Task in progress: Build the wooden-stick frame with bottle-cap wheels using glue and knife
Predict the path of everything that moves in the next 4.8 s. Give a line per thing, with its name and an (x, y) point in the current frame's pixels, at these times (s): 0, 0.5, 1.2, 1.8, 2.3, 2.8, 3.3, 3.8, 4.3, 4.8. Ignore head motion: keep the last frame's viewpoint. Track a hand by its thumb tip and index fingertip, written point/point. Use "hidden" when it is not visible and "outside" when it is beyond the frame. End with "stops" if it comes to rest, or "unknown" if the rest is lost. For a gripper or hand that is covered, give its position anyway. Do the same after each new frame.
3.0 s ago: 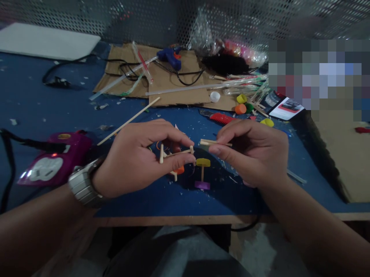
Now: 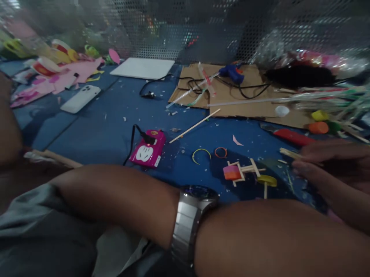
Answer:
short wooden stick: hidden hidden (286, 150) (283, 154) (274, 175) (269, 168) (266, 171) (258, 160) (251, 151) (245, 143)
short wooden stick: hidden hidden (288, 147) (286, 151) (281, 174) (285, 171) (285, 165) (285, 164) stops

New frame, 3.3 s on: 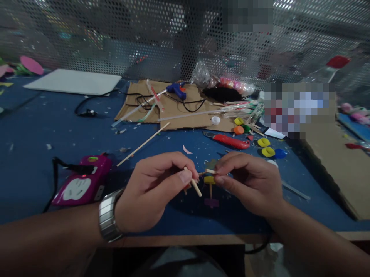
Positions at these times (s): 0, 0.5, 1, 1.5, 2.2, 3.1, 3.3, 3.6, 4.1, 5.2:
short wooden stick: (194, 183) (188, 174) (184, 167) (179, 160) (175, 158) hidden hidden hidden (175, 161) (191, 165)
short wooden stick: (212, 172) (211, 171) (211, 170) (211, 170) (210, 170) (211, 170) (211, 170) (211, 170) (211, 168) (229, 158)
left hand: (193, 169)/(199, 181) (186, 159)/(195, 175) (189, 156)/(188, 179) (183, 158)/(186, 177) (175, 147)/(175, 179) (181, 155)/(188, 176) (183, 154)/(186, 182) (179, 144)/(183, 184) (197, 168)/(194, 170) (205, 184)/(197, 169)
right hand: (213, 177)/(218, 178) (213, 175)/(218, 176) (213, 174)/(218, 177) (213, 174)/(217, 176) (212, 175)/(217, 176) (213, 176)/(217, 176) (212, 175)/(217, 176) (213, 175)/(218, 176) (213, 174)/(217, 174) (230, 158)/(219, 159)

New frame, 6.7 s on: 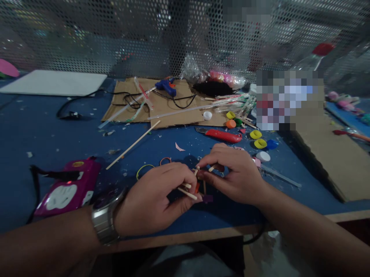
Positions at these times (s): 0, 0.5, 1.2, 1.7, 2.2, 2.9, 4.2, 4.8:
wooden-stick frame with orange and pink caps: (194, 185) (194, 184) (195, 187) (191, 186) (192, 184) (195, 186) (190, 177) (191, 177)
short wooden stick: (186, 185) (184, 177) (181, 172) (179, 171) (180, 175) (177, 167) (169, 170) (166, 173)
short wooden stick: (212, 168) (214, 171) (218, 166) (218, 167) (221, 165) (229, 161) (240, 180) (243, 172)
left hand: (195, 191)/(191, 195) (200, 193)/(189, 189) (193, 181)/(190, 187) (190, 178)/(186, 186) (194, 182)/(186, 187) (195, 180)/(189, 181) (194, 180)/(190, 176) (193, 181)/(190, 178)
right hand: (196, 172)/(199, 171) (202, 172)/(202, 174) (208, 166)/(206, 174) (196, 177)/(202, 172) (199, 171)/(201, 172) (209, 178)/(210, 179) (208, 183)/(202, 184) (205, 187)/(213, 178)

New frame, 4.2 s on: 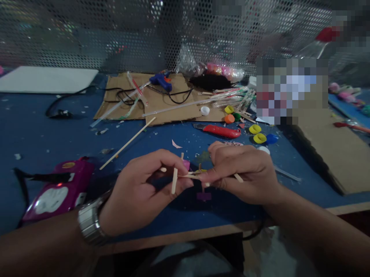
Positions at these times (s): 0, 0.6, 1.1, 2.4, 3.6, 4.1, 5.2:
wooden-stick frame with orange and pink caps: (186, 175) (187, 176) (188, 178) (188, 186) (182, 174) (183, 175) (187, 178)
short wooden stick: (163, 169) (160, 172) (162, 175) (172, 169) (162, 157) (163, 159) (155, 219)
short wooden stick: (238, 178) (242, 169) (245, 177) (217, 181) (223, 161) (222, 165) (233, 177)
left hand: (190, 179)/(185, 175) (189, 180)/(186, 177) (192, 184)/(186, 181) (197, 190)/(186, 191) (189, 170)/(179, 171) (191, 175)/(182, 174) (169, 186)/(187, 196)
right hand: (204, 182)/(198, 184) (202, 187)/(209, 177) (205, 185)/(207, 186) (202, 197)/(212, 194) (209, 165)/(215, 169) (196, 181)/(205, 172) (201, 222)/(211, 184)

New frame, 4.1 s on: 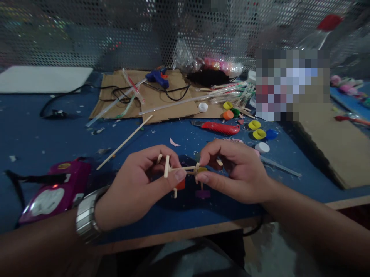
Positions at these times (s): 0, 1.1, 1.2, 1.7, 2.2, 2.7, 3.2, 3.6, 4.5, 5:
wooden-stick frame with orange and pink caps: (180, 173) (183, 177) (183, 177) (179, 181) (179, 182) (179, 182) (178, 181) stops
short wooden stick: (160, 158) (151, 219) (153, 227) (158, 241) (161, 242) (162, 240) (159, 239) (159, 237) (157, 227) (153, 224)
short wooden stick: (220, 162) (231, 175) (231, 176) (230, 177) (227, 178) (223, 177) (222, 175) (223, 177) (225, 179) (231, 174)
left hand: (188, 173)/(179, 173) (166, 185)/(184, 195) (167, 190)/(185, 199) (163, 195)/(181, 201) (162, 194)/(183, 203) (164, 195)/(182, 201) (169, 200)/(183, 200) (165, 200)/(181, 200) (171, 191)/(187, 198) (167, 182)/(183, 189)
right hand: (194, 179)/(203, 169) (199, 220)/(209, 182) (198, 218)/(208, 184) (201, 224)/(207, 183) (198, 212)/(203, 183) (198, 215)/(204, 184) (199, 215)/(205, 178) (198, 214)/(207, 185) (204, 185)/(206, 183) (209, 183)/(219, 183)

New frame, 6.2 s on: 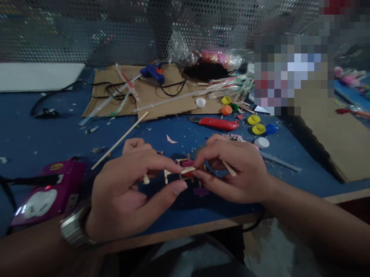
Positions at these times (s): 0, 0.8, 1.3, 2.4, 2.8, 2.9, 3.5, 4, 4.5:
wooden-stick frame with orange and pink caps: (183, 171) (185, 171) (185, 176) (185, 174) (189, 182) (190, 184) (185, 186) stops
short wooden stick: (146, 178) (148, 180) (153, 183) (148, 185) (148, 181) (150, 180) (154, 186) (155, 189) (149, 183)
short wooden stick: (229, 168) (229, 175) (227, 182) (221, 191) (227, 179) (227, 180) (222, 185) (222, 188) (228, 182)
left hand: (178, 177)/(180, 172) (177, 170)/(185, 170) (183, 172)/(185, 177) (177, 171)/(183, 175) (179, 171)/(184, 177) (179, 171)/(184, 177) (184, 175)/(184, 183) (183, 175)/(182, 182) (179, 173)/(184, 178)
right hand: (194, 172)/(197, 172) (191, 180)/(194, 175) (190, 186)/(193, 186) (194, 185)/(196, 191) (197, 178)/(194, 179) (199, 178)/(194, 181) (203, 183)/(195, 191) (203, 184)/(196, 193) (203, 179)/(195, 186)

